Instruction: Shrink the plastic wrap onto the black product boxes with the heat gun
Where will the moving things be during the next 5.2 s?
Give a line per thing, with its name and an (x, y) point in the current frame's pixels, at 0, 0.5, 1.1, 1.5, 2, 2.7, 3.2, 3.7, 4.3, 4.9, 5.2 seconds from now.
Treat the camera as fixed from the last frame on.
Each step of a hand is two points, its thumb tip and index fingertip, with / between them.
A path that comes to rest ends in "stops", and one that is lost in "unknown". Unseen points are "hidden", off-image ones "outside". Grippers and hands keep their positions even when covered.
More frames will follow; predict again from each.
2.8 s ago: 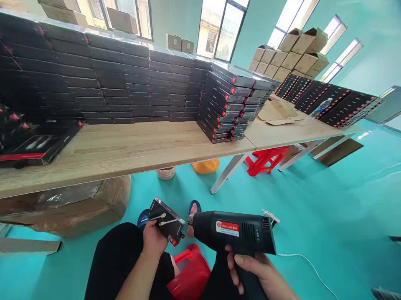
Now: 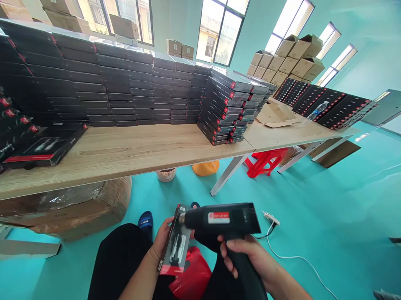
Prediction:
black heat gun: (227, 223) (206, 244) (221, 198) (230, 233) (226, 234) (235, 231) (239, 239) (234, 229) (223, 256) (238, 217) (218, 223)
black product box: hidden (177, 230) (177, 234) (175, 227) (169, 223) (168, 223) (171, 224) (178, 233) (176, 228) (183, 218) (173, 218)
right hand: (228, 246)/(222, 246) (217, 270)/(219, 269) (217, 223)/(215, 223) (235, 265)/(231, 263) (216, 259)/(211, 259) (233, 249)/(225, 246) (240, 265)/(230, 260) (233, 249)/(226, 248) (231, 287)/(233, 284) (238, 233)/(232, 232) (220, 248)/(214, 243)

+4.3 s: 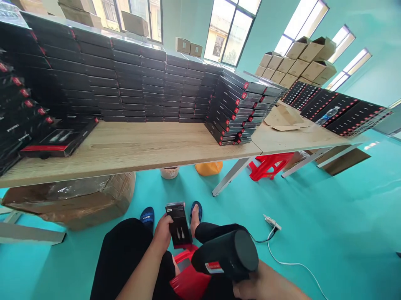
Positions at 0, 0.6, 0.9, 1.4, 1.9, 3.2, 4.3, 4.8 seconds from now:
black heat gun: (227, 256) (244, 218) (224, 223) (220, 228) (233, 219) (240, 215) (229, 207) (219, 246)
black product box: (179, 225) (186, 215) (176, 215) (174, 214) (187, 216) (184, 232) (182, 235) (171, 222)
left hand: (175, 219)/(174, 216) (180, 223)/(180, 213) (181, 221)/(184, 212) (178, 219)/(183, 210) (178, 220)/(183, 211) (178, 217)/(181, 215) (179, 210)/(187, 215) (163, 208)/(170, 212)
right hand: (234, 287)/(236, 284) (243, 234)/(237, 233) (226, 248)/(219, 242) (221, 249)/(218, 248) (222, 246)/(216, 241) (234, 234)/(228, 230) (222, 229)/(220, 232) (222, 272)/(220, 276)

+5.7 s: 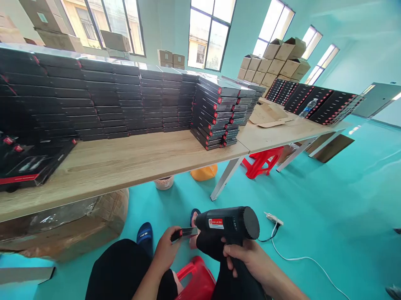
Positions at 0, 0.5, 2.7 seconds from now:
black heat gun: (229, 225) (233, 229) (238, 248)
black product box: (185, 233) (181, 233) (174, 251)
left hand: (183, 236)/(183, 230) (177, 236)/(180, 227) (168, 225)/(177, 223)
right hand: (222, 250)/(219, 247) (233, 248)/(229, 246) (242, 272)/(234, 270)

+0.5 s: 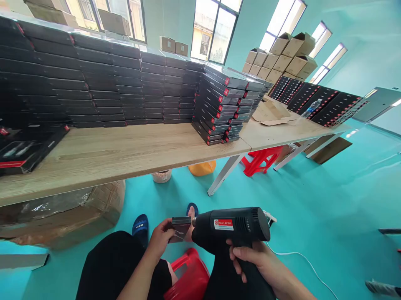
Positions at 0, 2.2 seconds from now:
black heat gun: (233, 227) (238, 247)
black product box: (179, 228) (172, 245)
left hand: (176, 231)/(179, 222) (167, 219)/(175, 218)
right hand: (233, 247)/(228, 244) (242, 272)/(233, 268)

